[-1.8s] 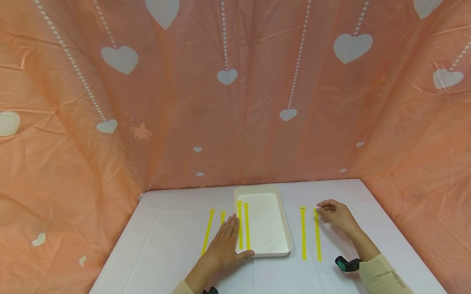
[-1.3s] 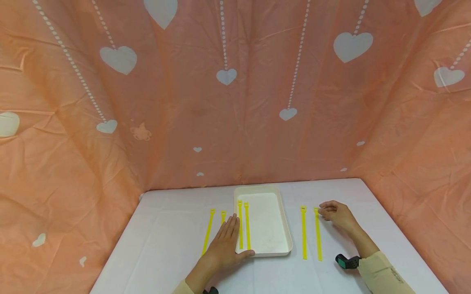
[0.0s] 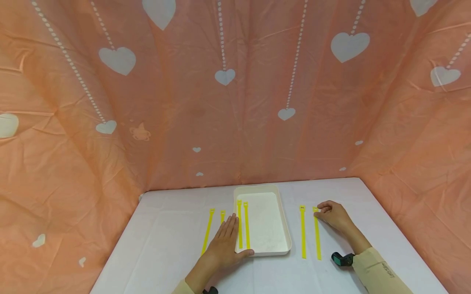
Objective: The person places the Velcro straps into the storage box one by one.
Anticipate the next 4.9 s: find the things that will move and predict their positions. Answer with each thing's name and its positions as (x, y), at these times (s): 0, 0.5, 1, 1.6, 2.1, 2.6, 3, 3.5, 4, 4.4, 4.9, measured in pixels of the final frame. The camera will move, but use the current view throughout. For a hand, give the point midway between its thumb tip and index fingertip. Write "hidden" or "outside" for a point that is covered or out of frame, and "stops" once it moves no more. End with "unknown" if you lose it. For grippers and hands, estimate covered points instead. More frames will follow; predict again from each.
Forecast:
yellow Velcro strap: (317, 234) (317, 234) (315, 235) (316, 234) (317, 228) (317, 223) (318, 218) (310, 211) (298, 207) (286, 209) (273, 214)
right hand: (315, 212) (314, 212) (314, 214) (314, 214) (316, 209) (317, 202) (315, 197) (306, 190) (295, 188) (283, 189) (270, 195)

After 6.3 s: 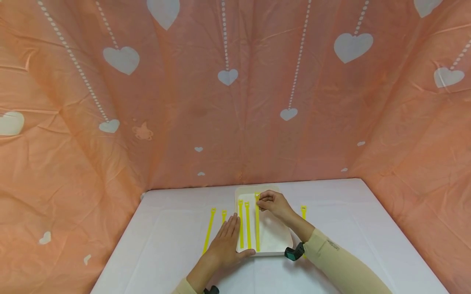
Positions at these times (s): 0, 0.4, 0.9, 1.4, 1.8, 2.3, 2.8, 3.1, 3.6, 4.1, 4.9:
right hand: (254, 202) (252, 202) (251, 203) (251, 205) (251, 206) (250, 207) (251, 207) (252, 207) (252, 207) (257, 208) (266, 201)

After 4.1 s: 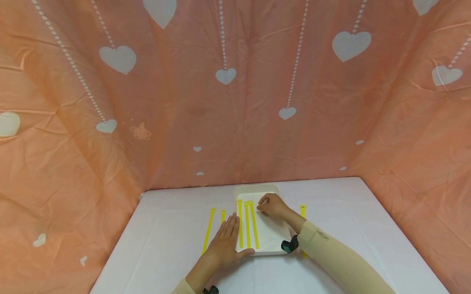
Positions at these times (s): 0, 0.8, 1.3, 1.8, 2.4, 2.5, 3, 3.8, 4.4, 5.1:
yellow Velcro strap: (303, 212) (303, 212) (303, 212) (303, 212) (303, 212) (303, 212) (303, 212) (303, 212) (303, 232) (304, 234)
right hand: (256, 207) (265, 200) (274, 198) (282, 198) (293, 203) (295, 204) (303, 209) stops

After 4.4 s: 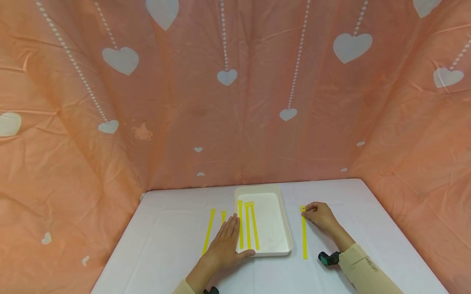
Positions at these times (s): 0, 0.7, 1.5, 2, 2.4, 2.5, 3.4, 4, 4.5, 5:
yellow Velcro strap: (304, 233) (304, 233) (303, 231) (300, 228) (299, 226) (298, 225) (282, 219) (273, 218) (267, 222) (264, 223)
right hand: (302, 213) (301, 212) (296, 207) (291, 203) (290, 198) (289, 197) (278, 193) (270, 194) (263, 198) (259, 201)

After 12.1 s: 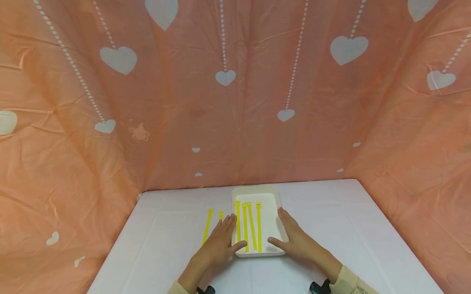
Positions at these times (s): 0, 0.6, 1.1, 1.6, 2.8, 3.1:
left hand: (238, 230) (228, 223) (213, 217) (207, 216) stops

